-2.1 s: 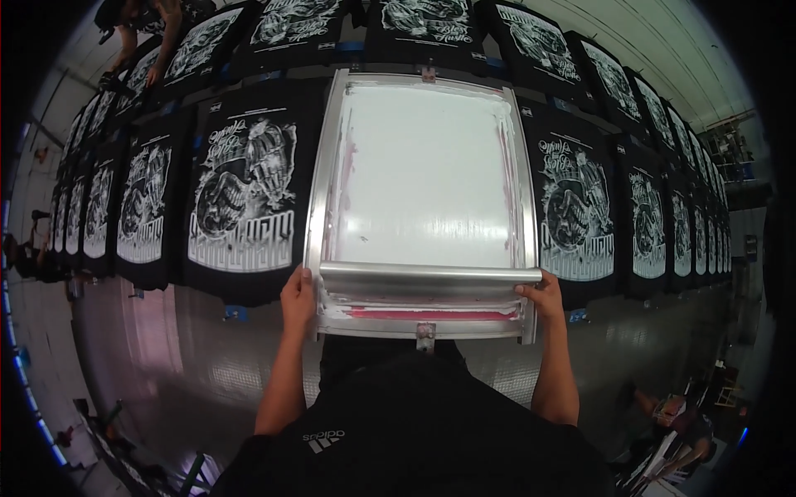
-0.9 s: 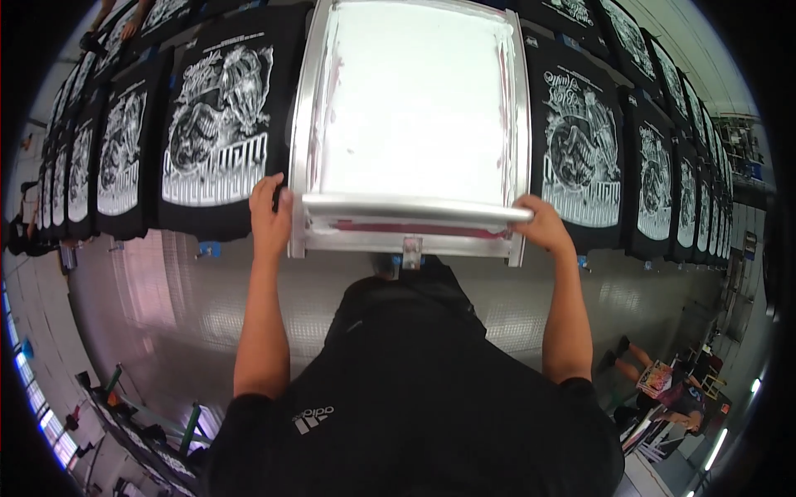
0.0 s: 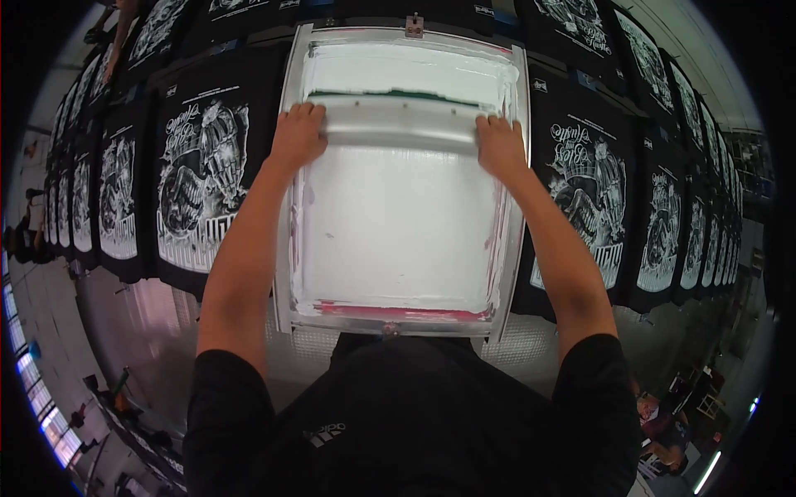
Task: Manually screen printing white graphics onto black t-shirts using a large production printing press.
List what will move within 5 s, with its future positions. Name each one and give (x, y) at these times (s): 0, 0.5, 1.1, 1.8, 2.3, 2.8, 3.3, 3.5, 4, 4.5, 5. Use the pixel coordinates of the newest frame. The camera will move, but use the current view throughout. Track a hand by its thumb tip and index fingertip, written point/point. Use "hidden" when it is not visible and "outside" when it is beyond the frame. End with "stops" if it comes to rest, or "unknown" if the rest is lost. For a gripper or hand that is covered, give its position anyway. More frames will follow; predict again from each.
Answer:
metal-handled squeegee: (402, 122) (396, 327) (404, 181) (395, 300) (396, 295) (411, 50) (396, 322) (397, 322) (409, 109) (396, 28) (394, 40)
left hand: (318, 132)/(322, 111) (315, 329)/(315, 321) (312, 192)/(317, 170) (302, 304)/(306, 284) (310, 303)/(316, 287) (341, 61)/(332, 46) (314, 324)/(314, 313) (318, 330)/(318, 320) (330, 113)/(325, 95) (342, 172)/(336, 164) (400, 351)/(392, 360)
right hand: (487, 141)/(482, 127) (487, 333)/(480, 317) (501, 201)/(491, 188) (493, 309)/(484, 294) (483, 313)/(478, 292) (499, 71)/(491, 56) (485, 333)/(476, 314) (483, 333)/(475, 313) (500, 133)/(492, 115) (501, 50)/(488, 35) (453, 52)/(439, 36)

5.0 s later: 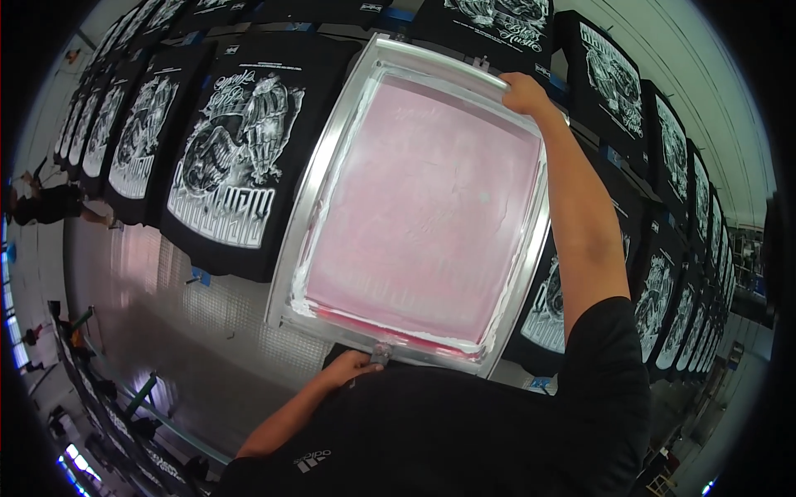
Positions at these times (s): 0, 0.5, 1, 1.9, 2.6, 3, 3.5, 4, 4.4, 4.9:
aluminium screen printing frame: (417, 203) (431, 202) (425, 191) (541, 241) (564, 251) (562, 253) stops
metal-handled squeegee: (458, 71) (398, 317) (396, 330) (525, 335) (560, 330) (558, 328) (547, 353) (617, 246) (597, 235) (560, 375)
left hand: (381, 367)/(370, 375) (387, 355)/(374, 361) (375, 365)/(358, 360) (426, 302)/(417, 290) (482, 306)/(465, 297) (479, 304)/(464, 293) (520, 354)/(521, 340) (578, 222)/(582, 211) (551, 225)/(562, 210) (511, 378)/(522, 369)
right hand: (508, 98)/(499, 80) (443, 336)/(434, 326) (465, 354)/(472, 339) (586, 369)/(592, 355) (609, 350)/(611, 337) (606, 352)/(610, 339) (601, 370)/(603, 362) (645, 270)/(647, 260) (624, 261)/(625, 253) (592, 384)/(594, 373)

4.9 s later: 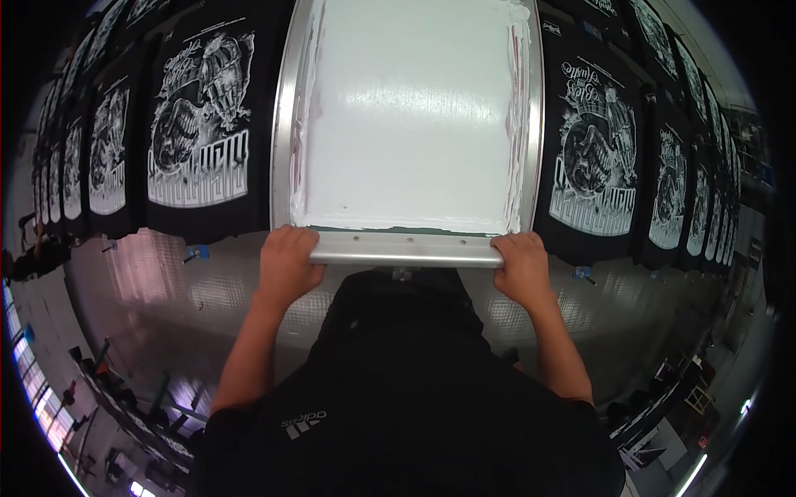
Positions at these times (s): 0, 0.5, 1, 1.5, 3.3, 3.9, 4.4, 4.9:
metal-handled squeegee: (408, 248) (414, 120) (421, 17) (411, 245) (418, 30) outside outside (400, 253)
left hand: (316, 258)/(316, 241) (313, 134)/(319, 114) (337, 21)/(327, 9) (318, 263)/(321, 245) (337, 32)/(332, 16) (369, 192)/(362, 194) (414, 284)/(405, 289) (410, 275)/(407, 262)
right hand: (503, 264)/(496, 245) (514, 151)/(505, 127) (526, 48)/(511, 32) (505, 266)/(496, 244) (510, 57)/(502, 45) outside (477, 9)/outside (464, 267)/(450, 251)

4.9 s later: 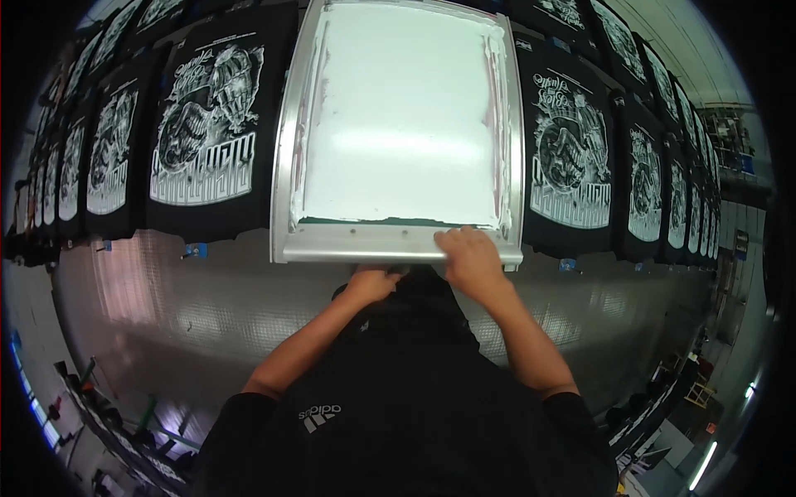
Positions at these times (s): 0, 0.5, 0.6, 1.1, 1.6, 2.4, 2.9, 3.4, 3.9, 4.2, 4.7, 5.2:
aluminium screen printing frame: (400, 127) (419, 124) (419, 124) (480, 131) (581, 159) (567, 158) stops
metal-handled squeegee: (396, 244) (402, 224) (406, 217) (474, 222) (575, 226) (565, 212) (564, 227) (576, 228) (582, 257) (587, 259) (573, 248) (562, 223)
left hand: (404, 271)/(400, 260) (328, 267)/(322, 276) (243, 233)/(246, 237) (295, 216)/(306, 218) (496, 210)/(485, 205) (487, 198)/(474, 193) (653, 350)/(657, 337) (655, 321)/(640, 329) (629, 253)/(595, 289) (605, 235)/(619, 259) (668, 294)/(661, 298) (705, 345)/(697, 344)
right hand: (456, 254)/(442, 239) (497, 237)/(499, 221) (492, 228)/(497, 210) (555, 235)/(554, 221) (626, 241)/(626, 231) (618, 231)/(617, 221) (623, 242)/(624, 233) (629, 242)/(629, 231) (634, 251)/(633, 241) (633, 254)/(633, 245) (631, 252)/(631, 240) (620, 245)/(622, 235)

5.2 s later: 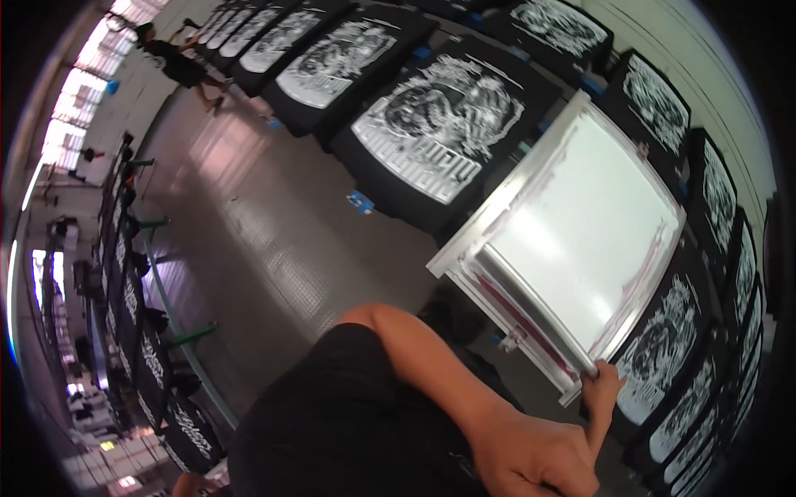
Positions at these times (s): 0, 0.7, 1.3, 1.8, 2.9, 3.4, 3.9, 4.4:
metal-handled squeegee: (537, 311) (543, 311) (553, 305) (623, 177) (529, 318) (623, 173) (535, 321) (553, 286)
left hand: outside (392, 455)/(432, 447) (506, 243)/(514, 234) (574, 138)/(583, 129) (460, 281)/(482, 270) (583, 139)/(584, 124) (468, 275)/(486, 264) (483, 243)/(503, 233)
right hand: (585, 379)/(594, 368) (584, 380)/(596, 364) (587, 371)/(590, 357) (659, 231)/(661, 221) (566, 378)/(574, 358) (661, 224)/(660, 212) (580, 378)/(583, 361) (591, 349)/(599, 327)

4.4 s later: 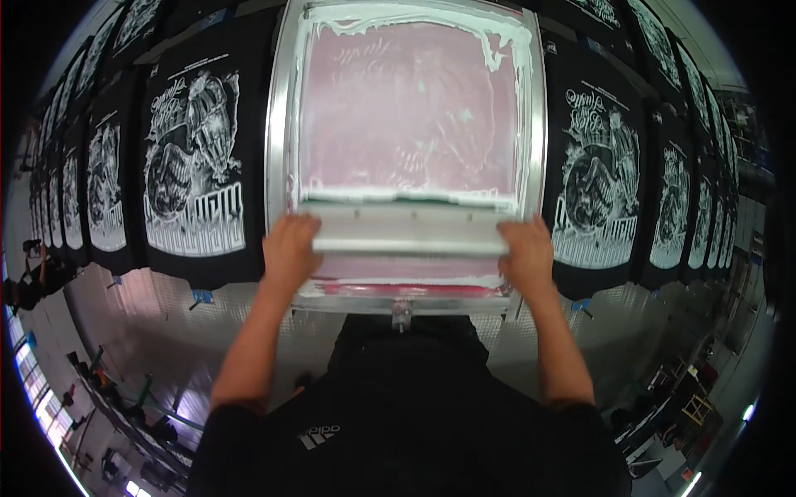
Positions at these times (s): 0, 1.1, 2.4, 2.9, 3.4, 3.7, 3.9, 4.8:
aluminium screen printing frame: (409, 147) (409, 147) (408, 137) (406, 163) (417, 178) (439, 173) (438, 165) (628, 204)
metal-handled squeegee: (409, 231) (410, 301) outside (414, 162) (405, 307) (412, 271) (413, 245) (594, 255)
left hand: (308, 248)/(315, 226) (317, 316)/(321, 299) (402, 330)/(397, 338) (408, 318)/(398, 323) (402, 314)/(389, 306) (245, 280)/(251, 279) (240, 232)/(250, 226) (509, 257)/(493, 245)
right hand: (510, 255)/(502, 227) (503, 314)/(493, 292) (474, 5)/outside (473, 177)/(457, 161) (455, 315)/(446, 298) (501, 283)/(508, 261) (501, 258)/(504, 235) (647, 269)/(647, 255)

